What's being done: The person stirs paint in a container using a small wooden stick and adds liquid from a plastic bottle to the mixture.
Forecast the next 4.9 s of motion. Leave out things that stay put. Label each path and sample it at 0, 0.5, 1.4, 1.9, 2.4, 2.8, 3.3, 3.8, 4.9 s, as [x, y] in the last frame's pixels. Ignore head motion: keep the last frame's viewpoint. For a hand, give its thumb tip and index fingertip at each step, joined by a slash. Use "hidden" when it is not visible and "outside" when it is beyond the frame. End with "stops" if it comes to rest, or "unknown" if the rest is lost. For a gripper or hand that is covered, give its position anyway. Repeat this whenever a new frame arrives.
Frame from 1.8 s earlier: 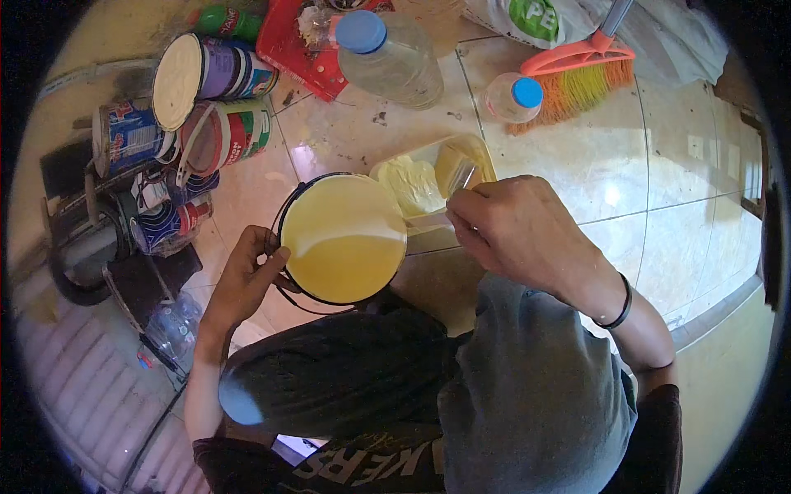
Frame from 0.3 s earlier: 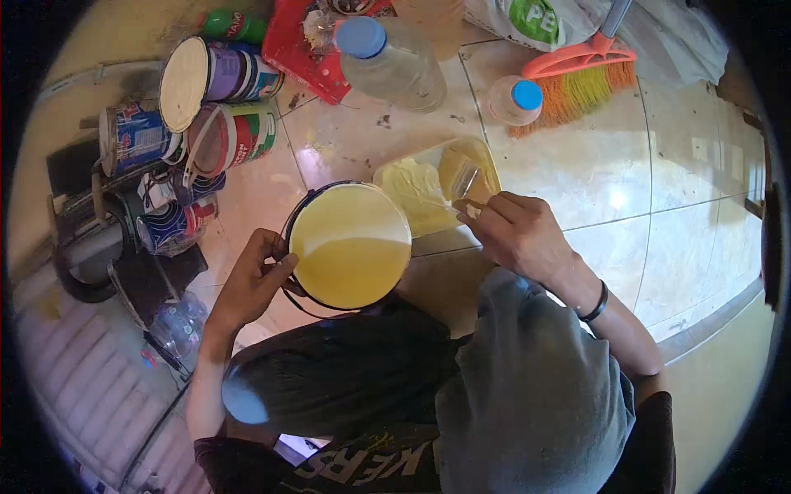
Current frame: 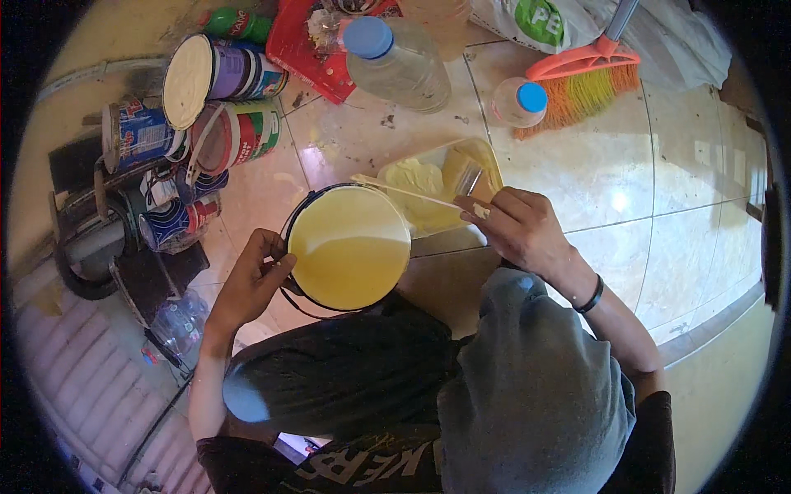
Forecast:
dark paint bucket with yellow paint: [349, 248] [311, 252] [310, 247] [316, 240] [290, 213] [292, 204] stops
blue paint bucket lid: [187, 82] [187, 82] [187, 82] [187, 82] [187, 82] [187, 82] [187, 82] [188, 81] [167, 251]
wooden stirring stick: [418, 195] [456, 208] [474, 209] [485, 198] stops
left hand: [292, 259]/[282, 251] [256, 256]/[257, 252] [221, 269]/[254, 255] [283, 297]/[313, 256] [266, 279]/[299, 235] [261, 290]/[286, 253] [231, 288]/[171, 289] [170, 139]/[170, 144] [213, 303]/[190, 300]
right hand: [480, 226]/[464, 203] [507, 243]/[497, 222] [506, 238]/[498, 221] [515, 228]/[501, 213] [513, 234]/[498, 217] [522, 222]/[509, 198] [584, 195]/[584, 171] [599, 221]/[604, 199] [591, 227]/[597, 203]

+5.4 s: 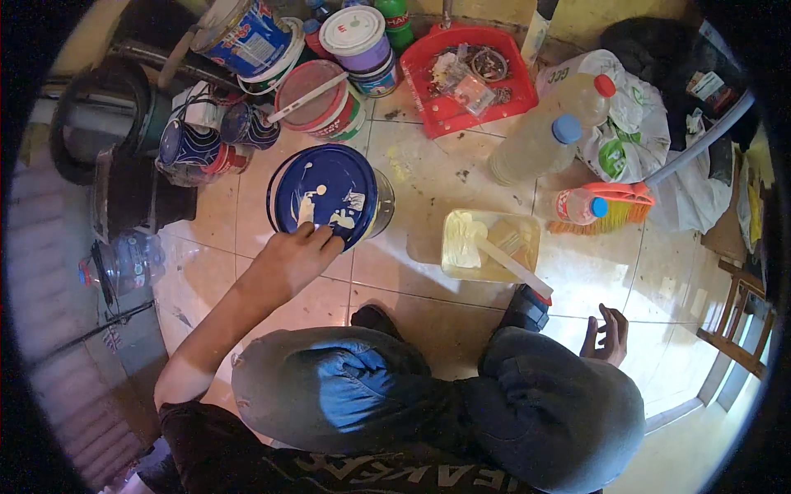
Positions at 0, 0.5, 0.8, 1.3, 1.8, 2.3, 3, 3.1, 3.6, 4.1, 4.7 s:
small plastic bottle with red label: [573, 205] [573, 205] [573, 205] [573, 205] [588, 227] [526, 278] [430, 280] [419, 270] [412, 264] stops
small blue bottle cap: [598, 207] [598, 207] [598, 207] [598, 207] [627, 236] [575, 280] [585, 241] [595, 256] [595, 281] stops
left hand: [321, 259]/[327, 246] [316, 265]/[316, 246] [363, 231]/[344, 158] [367, 228]/[342, 153] [495, 262]/[498, 179] [510, 335]/[543, 240] [425, 315]/[434, 272] [414, 303]/[416, 262] [405, 289]/[404, 258] [405, 292]/[401, 255] [407, 294]/[401, 254]
right hand: [594, 318]/[604, 304] [596, 315]/[605, 300] [594, 311]/[605, 294] [586, 223]/[612, 208] [614, 236]/[638, 223] [560, 304]/[584, 257] [581, 262]/[584, 235] [588, 267]/[593, 246] [592, 287]/[598, 269] stops

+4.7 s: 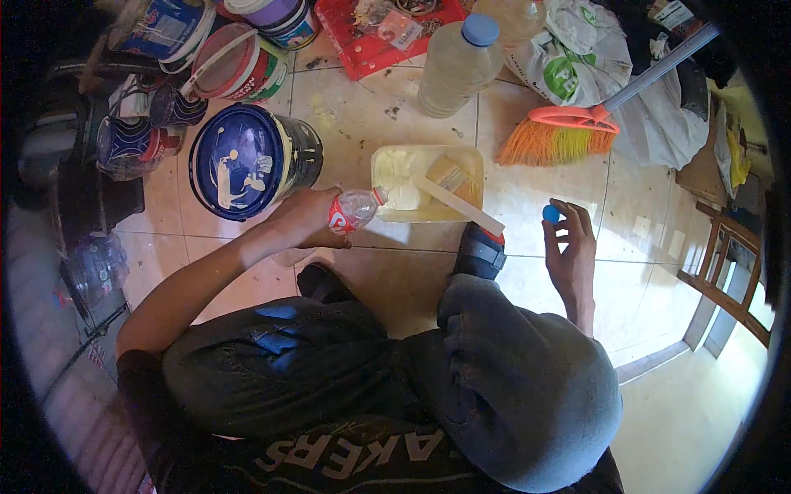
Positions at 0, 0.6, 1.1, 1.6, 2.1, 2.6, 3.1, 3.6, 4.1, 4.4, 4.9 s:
wooden stirring stick: [460, 205] [460, 205] [460, 205] [460, 205] [460, 205] [460, 205] [460, 205] [460, 205] [460, 205] [481, 220] [465, 213]
small plastic bottle with red label: [350, 210] [350, 212] [350, 205] [332, 171] [384, 159] [393, 163] [404, 167] [550, 164] [512, 122] [509, 129] [509, 129]
small blue bottle cap: [550, 214] [542, 197] [437, 187] [426, 172] [472, 164] [460, 178] [473, 159] [595, 176] [533, 114] [534, 126] [534, 126]
left hand: [346, 247]/[336, 205] [348, 250]/[340, 207] [347, 241]/[345, 202] [365, 197]/[371, 140] [415, 202]/[427, 171] [379, 238]/[406, 208] [412, 215]/[441, 134] [379, 197]/[399, 91] [405, 182]/[409, 142] [460, 223]/[478, 201] [478, 221]/[488, 222]
right hand: [549, 222]/[555, 202] [544, 210]/[546, 179] [453, 208]/[440, 174] [434, 193]/[426, 165] [480, 188]/[490, 168] [443, 215]/[470, 174] [476, 195]/[502, 168] [576, 170]/[599, 186] [514, 120]/[541, 123] [518, 178]/[541, 179] [490, 237]/[494, 220]

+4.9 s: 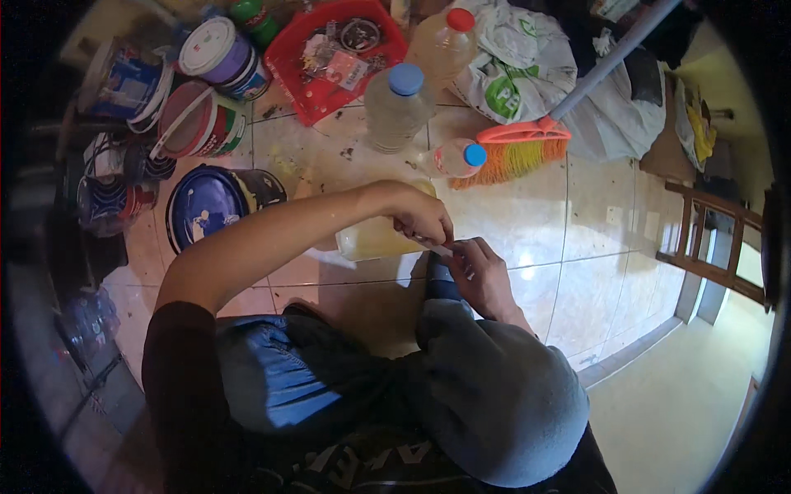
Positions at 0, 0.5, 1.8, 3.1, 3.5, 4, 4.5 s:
wooden stirring stick: [428, 242] [398, 230] [421, 229] [400, 238] [424, 240] [425, 223] [434, 232]
paintbrush with orange-tipped handle: [410, 219] [405, 218] [351, 212] [324, 195] [329, 201] [342, 205] [333, 203]
left hand: [439, 249]/[451, 247] [420, 239]/[433, 226] [329, 226]/[339, 198] [299, 195]/[322, 172] [304, 194]/[325, 173] [316, 195]/[332, 176] [307, 187]/[320, 172]
right hand: [452, 263]/[454, 246] [440, 246]/[433, 231] [440, 243]/[443, 229] [433, 242]/[422, 231] [451, 241]/[444, 230] [440, 232]/[441, 223] [467, 240]/[467, 229]

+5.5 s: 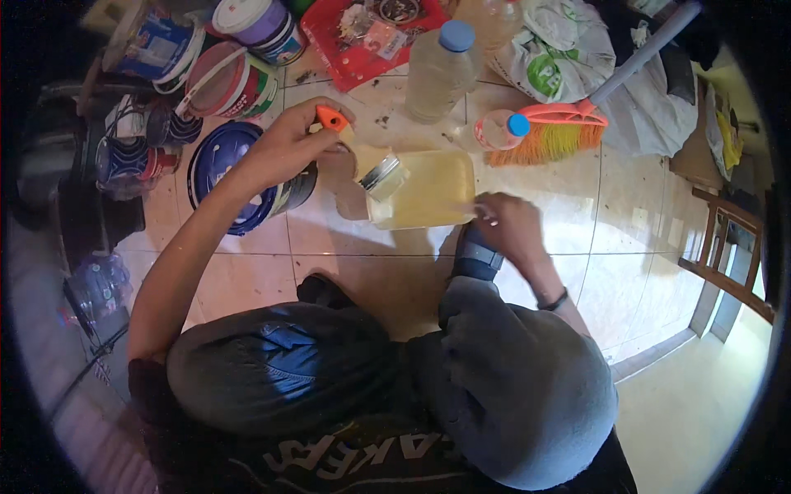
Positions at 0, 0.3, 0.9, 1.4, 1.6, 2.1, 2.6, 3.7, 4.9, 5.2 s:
wooden stirring stick: [460, 207] [427, 214] [443, 200] [455, 189] hidden hidden hidden hidden [413, 205] [465, 187]
paintbrush with orange-tipped handle: [367, 161] [370, 163] [365, 157] [386, 158] [409, 164] [445, 155] [411, 161] [393, 187] stops
left hand: [333, 134]/[345, 124] [341, 137]/[353, 122] [338, 141]/[351, 125] [365, 149]/[382, 131] [382, 155]/[397, 133] [429, 151]/[454, 138] [409, 157]/[436, 142] [383, 187]/[402, 165] [374, 180]/[387, 158] [375, 172]/[388, 153]
right hand: [476, 213]/[474, 205] [455, 218]/[453, 207] [475, 203]/[477, 200] [468, 202]/[471, 193] [449, 203]/[450, 198] [456, 200]/[468, 196] [464, 203]/[473, 209] [461, 219]/[467, 222] [443, 224]/[449, 226] [466, 211]/[472, 216]

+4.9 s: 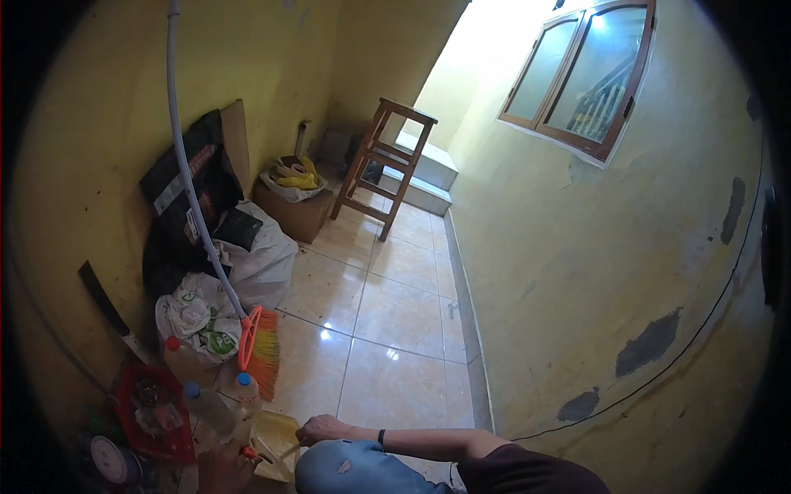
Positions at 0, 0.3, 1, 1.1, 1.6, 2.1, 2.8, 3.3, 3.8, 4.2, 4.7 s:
wooden stirring stick: [287, 453] [281, 418] [281, 431] [281, 433] [289, 437] [274, 462] [291, 428] [295, 430] [293, 442] [281, 449] [291, 454]
paintbrush with orange-tipped handle: [263, 453] [261, 452] [259, 447] [249, 441] [242, 443] [227, 449] [238, 451] [236, 458] [239, 449] [235, 441] [235, 440]
left hand: [256, 463]/[245, 451] [251, 460]/[242, 449] [251, 457]/[238, 442] [243, 455]/[229, 438] [235, 452]/[222, 437] [218, 457]/[208, 440] [228, 460]/[223, 444] [215, 465]/[209, 453] [222, 453]/[213, 442] [220, 443]/[211, 433] [220, 442]/[212, 432]
right hand: [303, 439]/[306, 436] [297, 422]/[302, 420] [305, 429]/[306, 427] [303, 442]/[305, 439] [296, 435]/[296, 433] [296, 457]/[292, 455] [309, 430]/[309, 429] [309, 424]/[312, 424] [306, 439]/[309, 438] [292, 439]/[293, 437] [297, 436]/[297, 432]

